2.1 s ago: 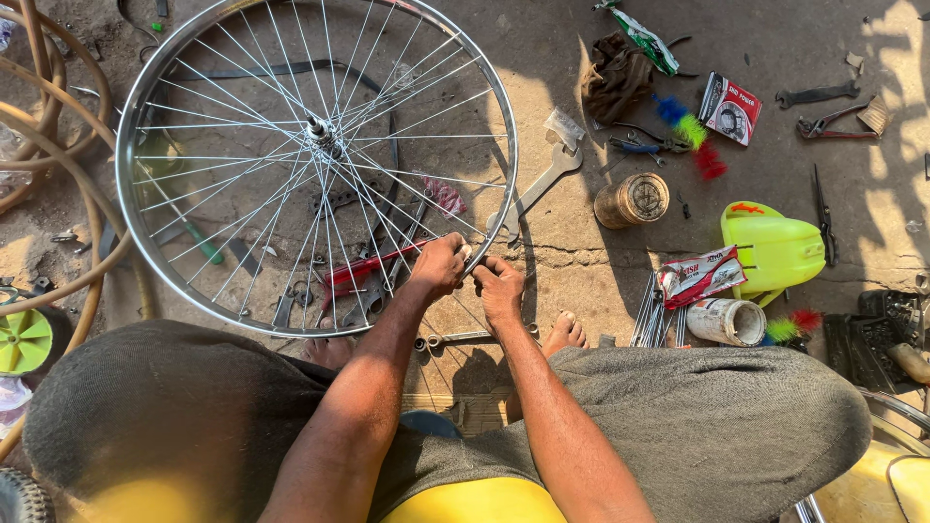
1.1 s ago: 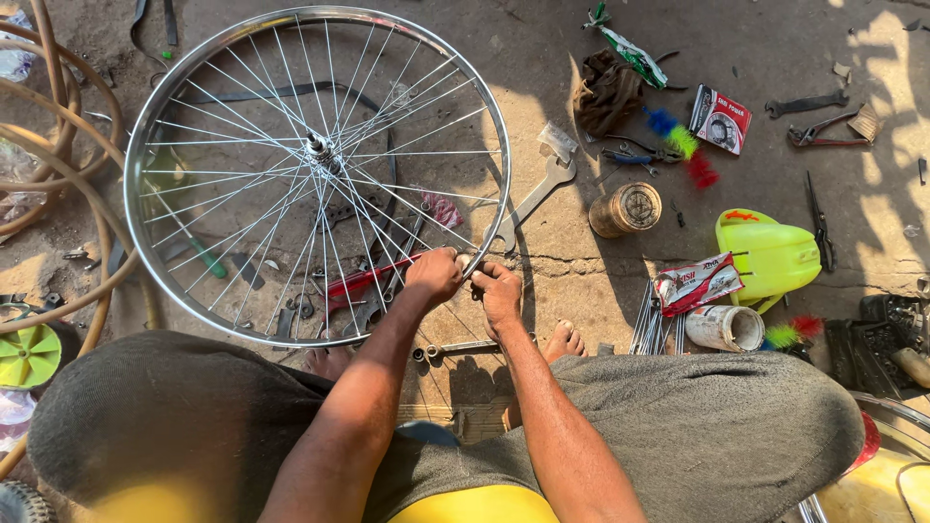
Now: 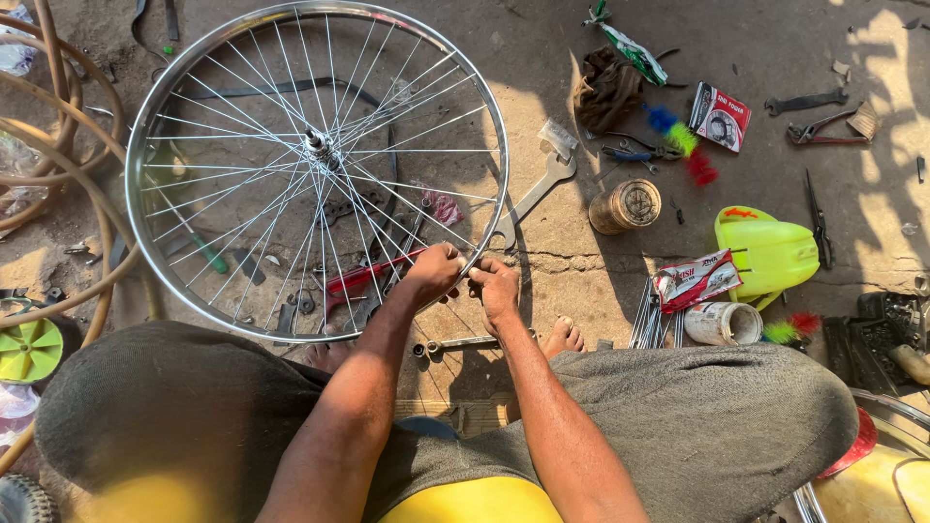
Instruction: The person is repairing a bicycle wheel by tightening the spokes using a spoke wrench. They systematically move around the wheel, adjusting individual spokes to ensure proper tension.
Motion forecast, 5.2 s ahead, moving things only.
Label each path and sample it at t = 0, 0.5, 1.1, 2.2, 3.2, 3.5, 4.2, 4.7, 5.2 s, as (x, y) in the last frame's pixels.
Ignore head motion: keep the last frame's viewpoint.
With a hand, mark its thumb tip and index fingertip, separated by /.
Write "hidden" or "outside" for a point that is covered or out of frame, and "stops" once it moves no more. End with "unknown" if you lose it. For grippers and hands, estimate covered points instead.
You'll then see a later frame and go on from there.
left hand: (464, 262)/(460, 275) (426, 287)/(407, 297) (356, 157)/(358, 189) (397, 264)/(388, 268) (450, 259)/(444, 257) (459, 259)/(458, 263) (458, 258)/(454, 263) (457, 257)/(445, 255) (465, 255)/(452, 266)
right hand: (472, 272)/(470, 270) (507, 255)/(505, 248) (482, 271)/(483, 270) (477, 267)/(481, 268) (471, 283)/(477, 274) stops

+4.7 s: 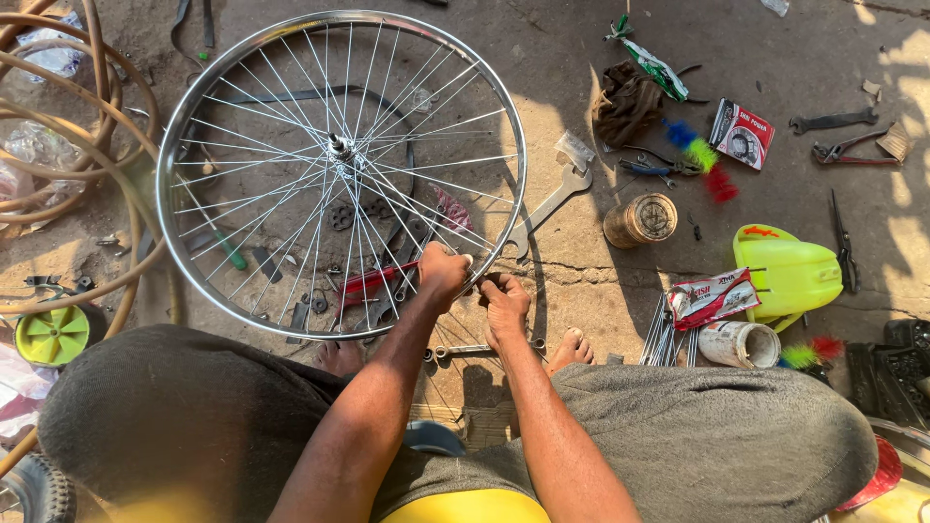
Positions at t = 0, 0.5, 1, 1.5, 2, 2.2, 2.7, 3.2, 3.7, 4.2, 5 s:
left hand: (467, 259)/(456, 257) (475, 258)/(462, 269) (479, 270)/(478, 273) (475, 271)/(473, 278) (481, 261)/(467, 279) (475, 258)/(466, 266) (467, 240)/(468, 260) (473, 274)/(468, 284) (451, 267)/(449, 266) (480, 261)/(475, 264) (471, 264)/(471, 271)
right hand: (480, 281)/(487, 275) (481, 281)/(486, 276) (481, 282)/(487, 276) (484, 281)/(488, 276) (486, 283)/(489, 277) (486, 282)/(490, 278) (485, 281)/(490, 275) (524, 275)/(524, 270) (500, 273)/(499, 268) (504, 275)/(505, 271) (481, 284)/(488, 275)

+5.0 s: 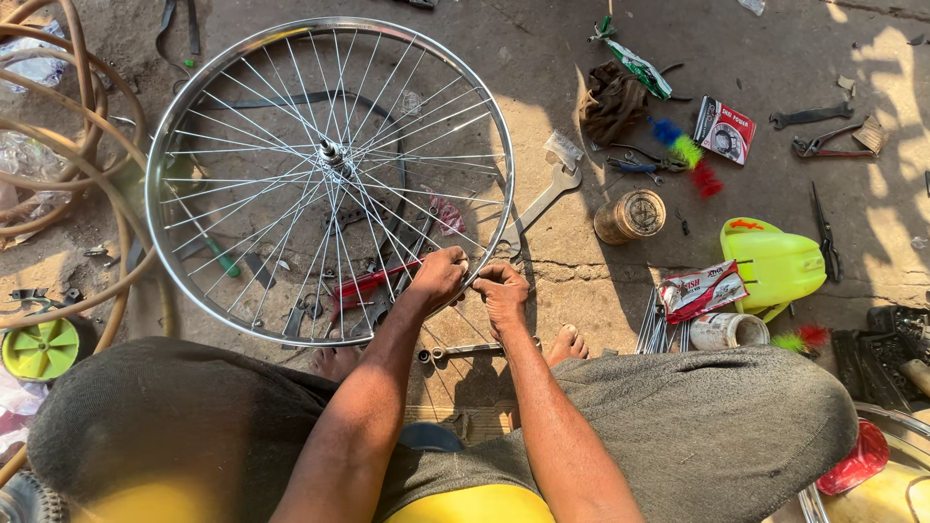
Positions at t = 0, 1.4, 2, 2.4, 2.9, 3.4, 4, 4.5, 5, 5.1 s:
left hand: (465, 263)/(464, 270) (472, 273)/(461, 287) (470, 270)/(458, 277) (472, 283)/(475, 285) (467, 271)/(456, 286) (435, 273)/(415, 280) (382, 171)/(382, 187) (381, 190)/(375, 189) (363, 202)/(384, 214) (366, 204)/(384, 216)
right hand: (475, 282)/(481, 274) (475, 287)/(477, 282) (474, 285)/(476, 280) (478, 286)/(480, 281) (514, 260)/(513, 256) (519, 249)/(521, 244) (480, 269)/(483, 268) (484, 266)/(487, 264) stops

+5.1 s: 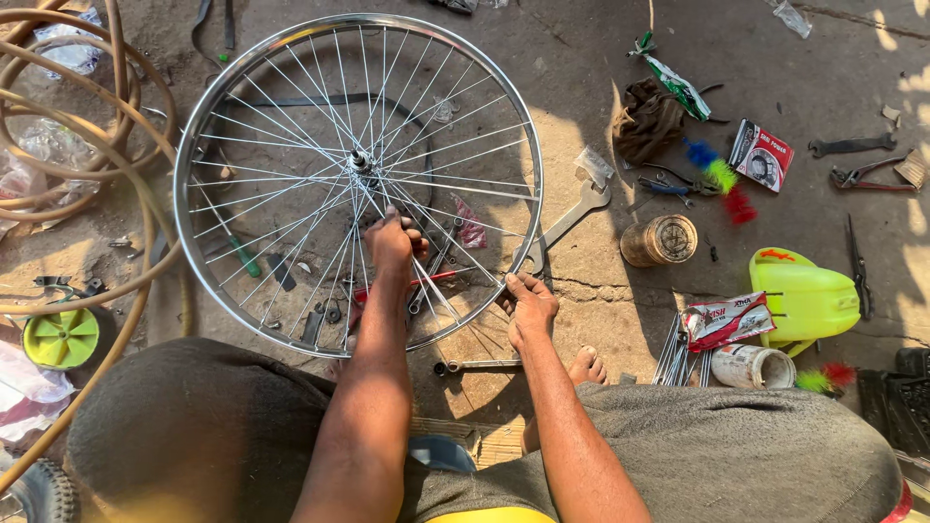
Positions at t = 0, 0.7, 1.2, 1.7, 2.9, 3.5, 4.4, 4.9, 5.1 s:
left hand: (391, 208)/(409, 222) (437, 284)/(431, 296) (478, 287)/(474, 287) (485, 277)/(479, 277) (482, 277)/(478, 282) (481, 277)/(477, 280) (481, 279)/(476, 286) (482, 277)/(468, 278) (484, 275)/(462, 274)
right hand: (512, 277)/(516, 276) (522, 269)/(525, 271) (508, 291)/(512, 290) (522, 288)/(511, 285) (513, 293)/(509, 285) (495, 302)/(502, 291) (484, 304)/(492, 298) stops

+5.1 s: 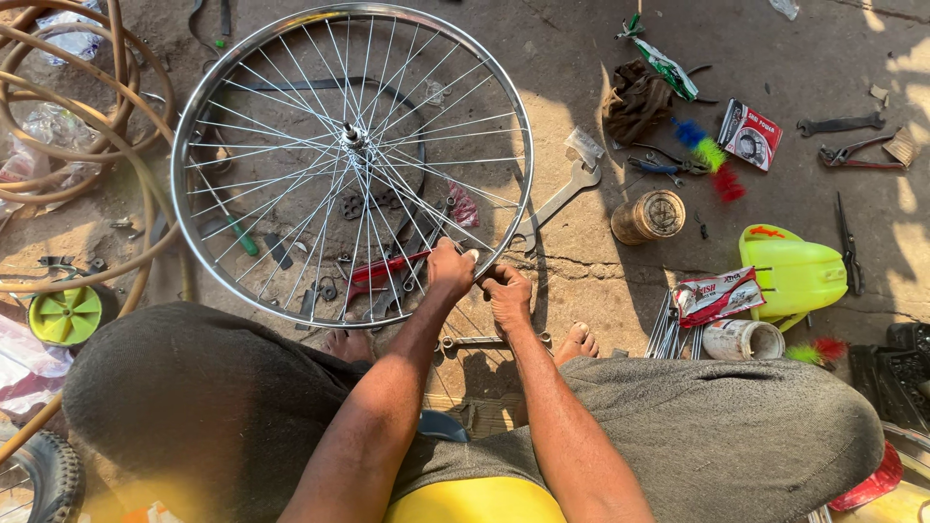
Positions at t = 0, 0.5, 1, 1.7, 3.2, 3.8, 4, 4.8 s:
left hand: (477, 251)/(456, 252) (477, 267)/(472, 269) (486, 256)/(476, 264) (484, 257)/(476, 260) (488, 254)/(476, 270) (489, 253)/(482, 253) (491, 264)/(487, 266) (494, 261)/(489, 265)
right hand: (481, 280)/(482, 275) (487, 282)/(490, 278) (490, 277)/(490, 272) (492, 276)/(491, 270) (493, 276)/(494, 272) (498, 276)/(497, 269) stops

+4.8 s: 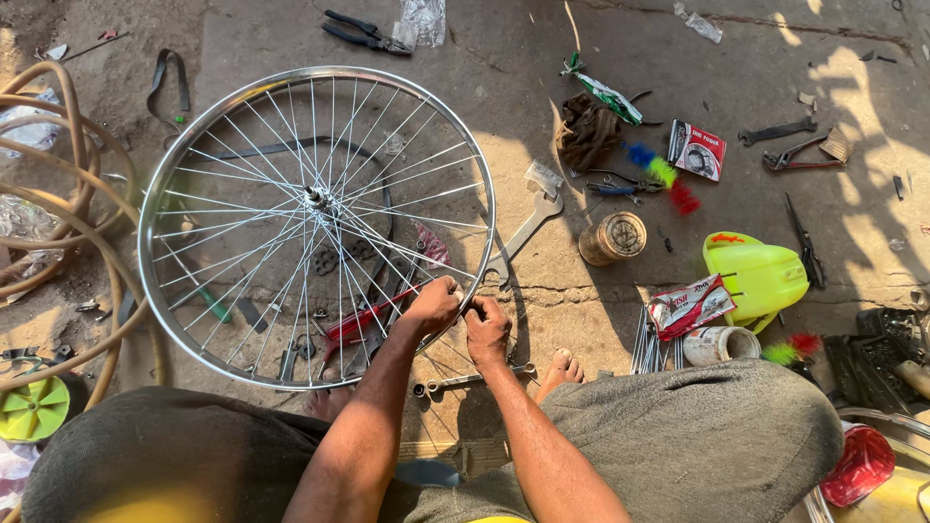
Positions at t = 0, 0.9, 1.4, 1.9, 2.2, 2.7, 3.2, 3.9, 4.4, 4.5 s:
left hand: (459, 296)/(455, 300) (455, 293)/(452, 301) (450, 302)/(450, 312) (451, 307)/(446, 318) (446, 308)/(433, 316) (442, 287)/(439, 283) (448, 290)/(451, 292) stops
right hand: (469, 310)/(470, 302) (507, 282)/(496, 282) (505, 283)/(502, 275) (488, 280)/(491, 276) (479, 283)/(482, 280) (475, 289)/(478, 288) (469, 299)/(472, 293) (466, 304)/(471, 297) (464, 308)/(463, 308) (466, 308)/(465, 306)

